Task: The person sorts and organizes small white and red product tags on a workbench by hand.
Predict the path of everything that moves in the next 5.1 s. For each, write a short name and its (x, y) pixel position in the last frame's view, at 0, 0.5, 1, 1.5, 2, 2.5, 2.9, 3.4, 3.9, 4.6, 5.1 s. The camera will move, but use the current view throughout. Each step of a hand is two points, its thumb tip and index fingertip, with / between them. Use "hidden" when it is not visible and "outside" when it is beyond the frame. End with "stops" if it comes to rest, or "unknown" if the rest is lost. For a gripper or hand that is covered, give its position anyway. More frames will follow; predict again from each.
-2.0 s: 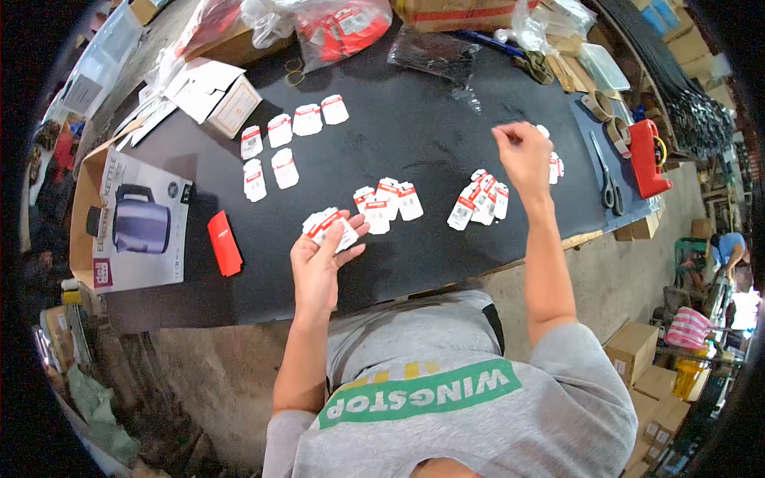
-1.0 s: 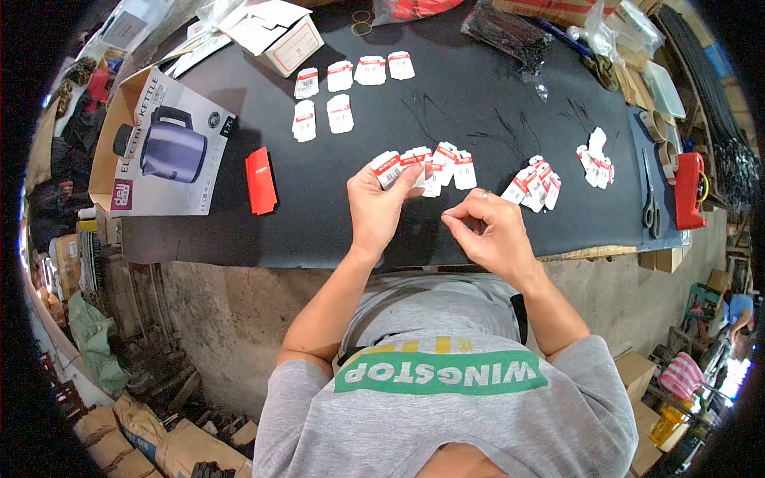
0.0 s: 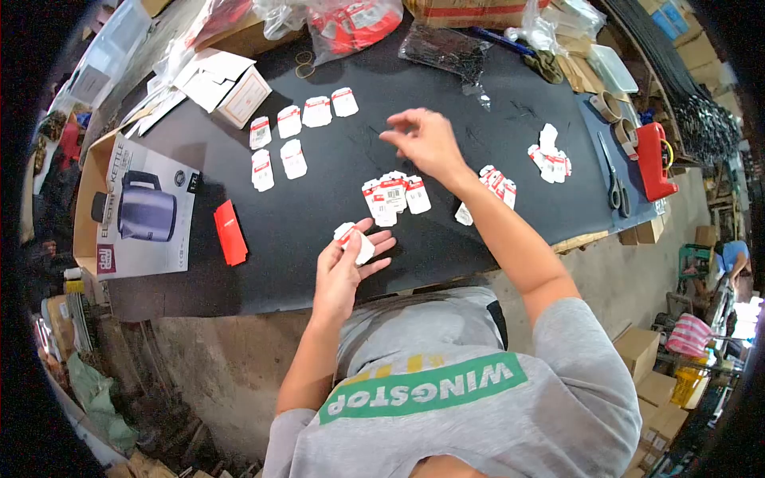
stack of white and red tags: (354, 241) (342, 239) (351, 218) (365, 207) (380, 212) (367, 215) (354, 224) (328, 237) (346, 230) (353, 212) (358, 219)
left hand: (357, 232)/(371, 223) (345, 230)/(362, 223) (360, 218)/(368, 206) (381, 205)/(378, 194) (385, 213)/(386, 196) (360, 212)/(363, 194) (384, 221)/(376, 209) (328, 230)/(341, 214) (357, 227)/(362, 219) (370, 208)/(372, 202) (378, 216)/(378, 208)
right hand: (390, 133)/(394, 125) (468, 78)/(464, 75) (513, 64)/(504, 56) (435, 163)/(434, 160) (401, 195)/(402, 195) (375, 188)/(376, 192) (357, 125)/(364, 131) (502, 83)/(506, 81) (512, 71)/(511, 71) (429, 224)/(427, 218) (419, 226)/(418, 219)

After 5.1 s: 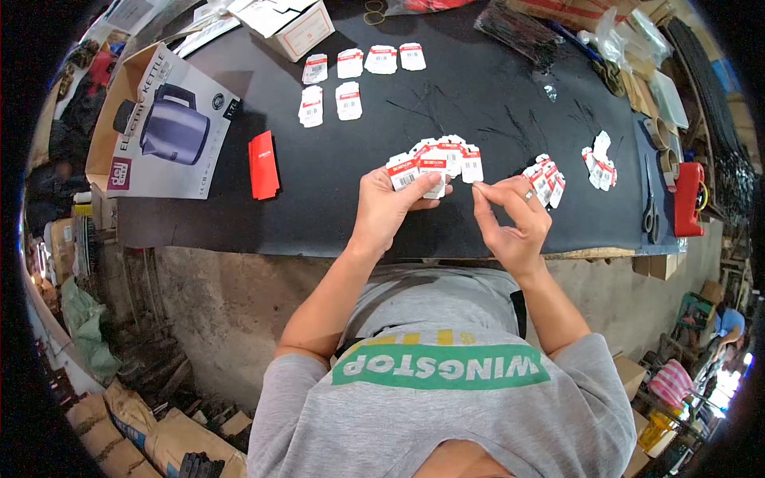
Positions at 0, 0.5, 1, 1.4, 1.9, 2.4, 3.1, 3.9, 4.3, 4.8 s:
stack of white and red tags: (415, 173) (409, 170) (436, 196) (433, 195) (376, 186) (399, 176) (412, 162) (417, 171) (420, 176) (437, 189)
left hand: (437, 175)/(438, 168) (430, 172)/(431, 164) (451, 198)/(456, 187) (447, 198)/(444, 192) (382, 180)/(393, 165) (413, 176)/(417, 167) (430, 162)/(419, 152) unknown
right hand: (478, 195)/(483, 187) (472, 213)/(473, 206) (471, 192)/(472, 171) (451, 150)/(447, 147) (554, 79)/(552, 77) (586, 71)/(587, 71) (470, 201)/(475, 196) (482, 196)/(487, 191) (471, 190)/(472, 174) (452, 134)/(450, 135)

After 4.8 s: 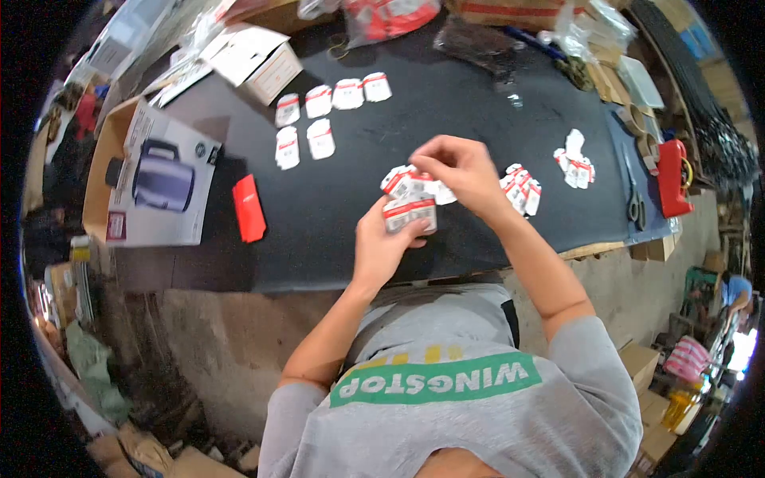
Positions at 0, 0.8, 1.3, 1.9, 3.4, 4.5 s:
stack of white and red tags: (410, 215) (372, 210) (376, 198) hidden (384, 198) (422, 215)
left hand: (426, 219)/(414, 208) (376, 202)/(394, 192) (377, 196)/(387, 185) unknown
right hand: (417, 161)/(415, 162) (512, 81)/(516, 84) (548, 162)/(552, 165) (440, 243)/(447, 240) (441, 244)/(447, 244) (407, 132)/(410, 140)

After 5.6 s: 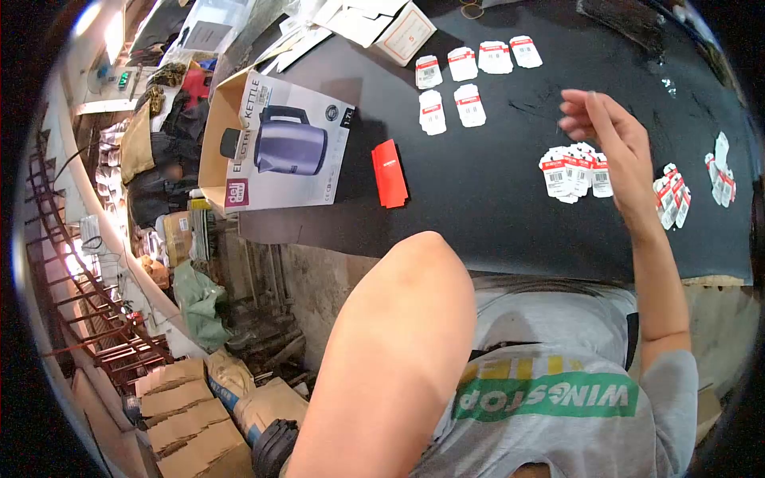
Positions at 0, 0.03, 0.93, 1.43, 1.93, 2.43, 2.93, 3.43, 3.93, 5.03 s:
stack of white and red tags: (470, 105) (470, 105) (459, 103) (453, 101) (480, 184) (482, 192) (483, 195) (470, 193) (451, 190) (451, 185)

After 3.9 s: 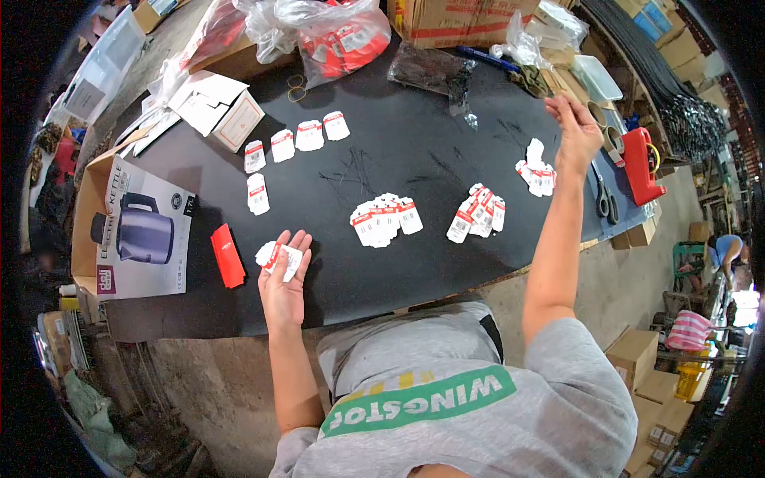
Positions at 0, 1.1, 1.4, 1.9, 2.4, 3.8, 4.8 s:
stack of white and red tags: (279, 259) (281, 255) (284, 255) (290, 249) (300, 252) (296, 271) (296, 250)
left hand: (280, 248)/(288, 233) (274, 247)/(286, 230) (278, 248)/(291, 233) (291, 247)/(295, 233) (305, 252)/(303, 240) (285, 267)/(298, 245) (297, 245)/(302, 236)
right hand: (562, 97)/(561, 91) (411, 100)/(412, 93) (376, 94)/(380, 90) (347, 97)/(343, 92) (307, 241)/(299, 225) (368, 114)/(370, 110) (335, 149)/(331, 142)

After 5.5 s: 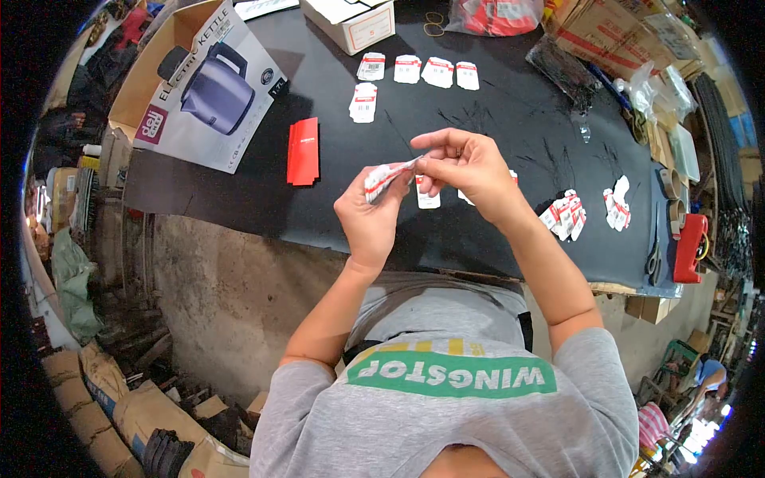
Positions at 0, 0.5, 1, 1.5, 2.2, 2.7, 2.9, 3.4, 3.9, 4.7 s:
stack of white and red tags: (386, 178) (396, 194) (365, 205) (380, 181) (396, 171) (398, 181) (388, 178) (372, 212) (391, 180) (393, 171)
left hand: (404, 174)/(400, 166) (412, 194)/(405, 185) (389, 202)/(381, 193) (385, 178)/(396, 167) (407, 170)/(406, 156) (392, 179)/(406, 156) (394, 181)/(399, 161) (393, 209)/(386, 197) (397, 178)/(406, 167) (400, 168)/(394, 163)
right hand: (421, 162)/(415, 147) (408, 105)/(409, 116) (505, 94)/(522, 93) (523, 109)/(534, 112) (436, 155)/(438, 138) (409, 145)/(412, 153) (400, 125)/(407, 133) (433, 87)/(438, 84) (494, 73)/(498, 72) (419, 154)/(412, 146)

